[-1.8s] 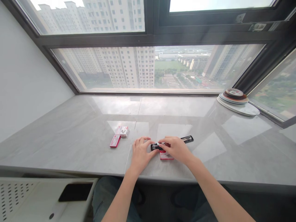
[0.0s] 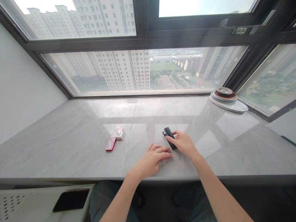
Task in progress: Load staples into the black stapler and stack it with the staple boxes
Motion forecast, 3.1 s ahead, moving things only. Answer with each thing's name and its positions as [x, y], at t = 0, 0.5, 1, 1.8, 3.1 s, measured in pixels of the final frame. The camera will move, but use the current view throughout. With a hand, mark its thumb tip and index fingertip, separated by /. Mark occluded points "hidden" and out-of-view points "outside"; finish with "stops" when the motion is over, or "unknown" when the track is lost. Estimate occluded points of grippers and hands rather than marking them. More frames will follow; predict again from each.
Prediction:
black stapler: [170, 138] [160, 144] stops
pink staple box: [159, 153] [155, 149] [154, 153] stops
pink staple box: [111, 144] [111, 144] [112, 146] [157, 151] [156, 152]
pink staple box: [114, 134] [114, 134] [114, 134] [114, 134] [136, 153]
left hand: [156, 161]/[173, 158] [154, 157]/[158, 139] [116, 146]/[109, 140] [161, 163]/[160, 146] [137, 159]/[138, 148]
right hand: [168, 137]/[172, 137] [161, 144]/[161, 143] [161, 144]/[162, 143] [163, 147]/[164, 145] [163, 146]/[163, 145]

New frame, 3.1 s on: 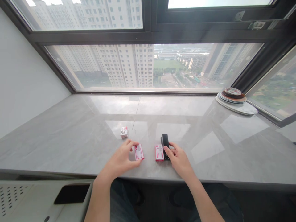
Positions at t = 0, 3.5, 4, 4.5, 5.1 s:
black stapler: [166, 146] [221, 138] stops
pink staple box: [138, 152] [216, 141] stops
right hand: [167, 147]/[167, 145] [171, 148]/[171, 136] stops

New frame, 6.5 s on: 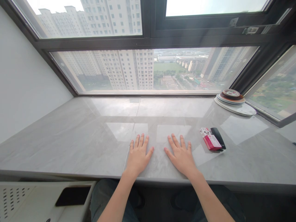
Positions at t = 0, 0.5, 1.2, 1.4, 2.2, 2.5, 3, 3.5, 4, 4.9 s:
black stapler: [219, 139] [219, 139] [219, 139] [219, 139] [187, 139] [176, 139] [176, 142] [176, 143] [174, 144] [159, 144]
pink staple box: [210, 147] [210, 147] [210, 147] [210, 147] [179, 147] [169, 147] [162, 145] [155, 142] stops
pink staple box: [211, 145] [211, 145] [211, 145] [211, 145] [179, 145] [169, 145] [152, 137] [138, 131] [136, 133] [136, 133]
pink staple box: [214, 142] [214, 142] [214, 142] [214, 142] [180, 141] [169, 140] [156, 138] [136, 127] [128, 140] [125, 145]
small white staple box: [205, 131] [205, 131] [205, 131] [205, 131] [179, 131] [170, 131] [157, 130] stops
left hand: [152, 148]/[149, 137] [152, 148]/[150, 137] [162, 150]/[153, 136] [162, 150]/[155, 136] [161, 149]/[156, 137] [156, 141]/[154, 136] [159, 139]/[153, 131] [140, 129]/[134, 124] [139, 145]/[135, 135] [162, 161]/[163, 149]

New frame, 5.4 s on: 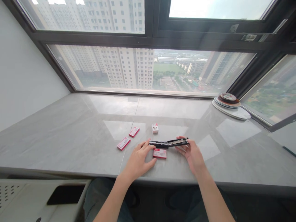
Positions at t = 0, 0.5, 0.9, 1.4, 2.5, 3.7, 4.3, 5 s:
black stapler: [168, 144] [169, 144] [169, 143] [169, 142] [169, 143] [168, 143] [158, 141] [166, 144]
pink staple box: [160, 154] [160, 157] [161, 156] [155, 156] [160, 156] [162, 158] [161, 157] [133, 142]
left hand: [154, 159]/[156, 148] [155, 161]/[155, 154] [154, 161]/[155, 153] [154, 161]/[155, 153] [150, 153]/[150, 159] [157, 151]/[158, 146] [161, 160]/[162, 156] [137, 143]/[136, 132]
right hand: [188, 139]/[182, 138] [165, 153]/[166, 160] [165, 148]/[163, 146] [158, 144]/[158, 146] [169, 155]/[172, 161] [176, 139]/[175, 136] [158, 142]/[159, 140] [163, 140]/[164, 142]

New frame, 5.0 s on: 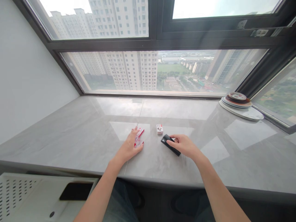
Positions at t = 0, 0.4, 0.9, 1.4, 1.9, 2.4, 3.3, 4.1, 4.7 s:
black stapler: [171, 145] [176, 145] [165, 146] [141, 145] [128, 140] stops
pink staple box: [138, 142] hidden hidden hidden hidden hidden [122, 143] stops
pink staple box: [140, 133] [150, 128] [152, 134] [131, 136] hidden hidden [121, 132] stops
small white staple box: [160, 129] [160, 129] [159, 137] [136, 137] [124, 132] stops
left hand: [142, 144]/[141, 132] [156, 136]/[156, 126] [158, 146]/[159, 137] [136, 146]/[138, 137] [124, 140]/[126, 132] [122, 138]/[122, 130] [158, 154]/[158, 141] stops
right hand: [168, 141]/[169, 143] [176, 143]/[174, 142] [166, 144]/[164, 142] [141, 147]/[139, 140] [127, 143]/[126, 137] [138, 139]/[140, 133] [165, 154]/[165, 142] unknown

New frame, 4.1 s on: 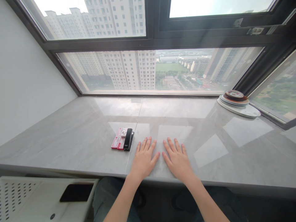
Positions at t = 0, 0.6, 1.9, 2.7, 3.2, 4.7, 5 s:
black stapler: [129, 139] [129, 139] [129, 139] [147, 132] [161, 135] [170, 135] [170, 135]
pink staple box: [121, 144] [121, 144] [121, 144] [121, 144] [121, 144] [164, 151] [171, 151]
left hand: [158, 153]/[158, 140] [158, 153]/[158, 140] [158, 153]/[158, 141] [155, 154]/[159, 153] [161, 152]/[162, 142] stops

